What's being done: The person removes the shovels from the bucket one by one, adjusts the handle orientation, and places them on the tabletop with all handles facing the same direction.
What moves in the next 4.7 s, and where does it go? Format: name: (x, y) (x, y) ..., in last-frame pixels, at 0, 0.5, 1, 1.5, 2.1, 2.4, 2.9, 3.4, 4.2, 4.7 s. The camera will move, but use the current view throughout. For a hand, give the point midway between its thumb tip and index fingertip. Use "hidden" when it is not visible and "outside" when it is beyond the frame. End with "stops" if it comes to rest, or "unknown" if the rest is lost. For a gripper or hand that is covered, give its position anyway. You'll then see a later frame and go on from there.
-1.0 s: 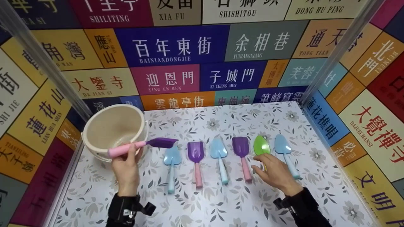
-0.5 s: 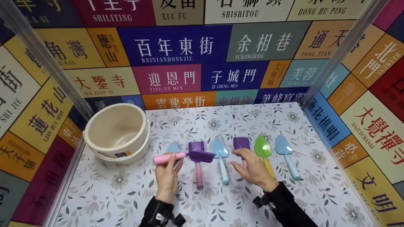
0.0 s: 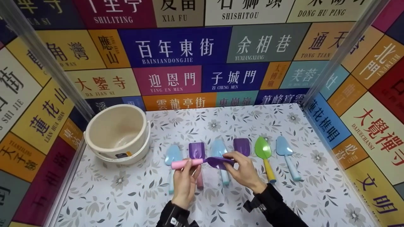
purple shovel with pink handle: (204, 161) (206, 162) (213, 160) (212, 164) (209, 167) (209, 169) (199, 169) (173, 166) (150, 178) (149, 180)
left hand: (195, 157) (198, 158) (193, 154) (207, 162) (209, 165) (208, 167) (198, 170) (175, 172) (155, 181) (155, 182)
right hand: (228, 157) (229, 157) (236, 154) (233, 156) (231, 159) (231, 160) (238, 157) (257, 162) (268, 167) (269, 168)

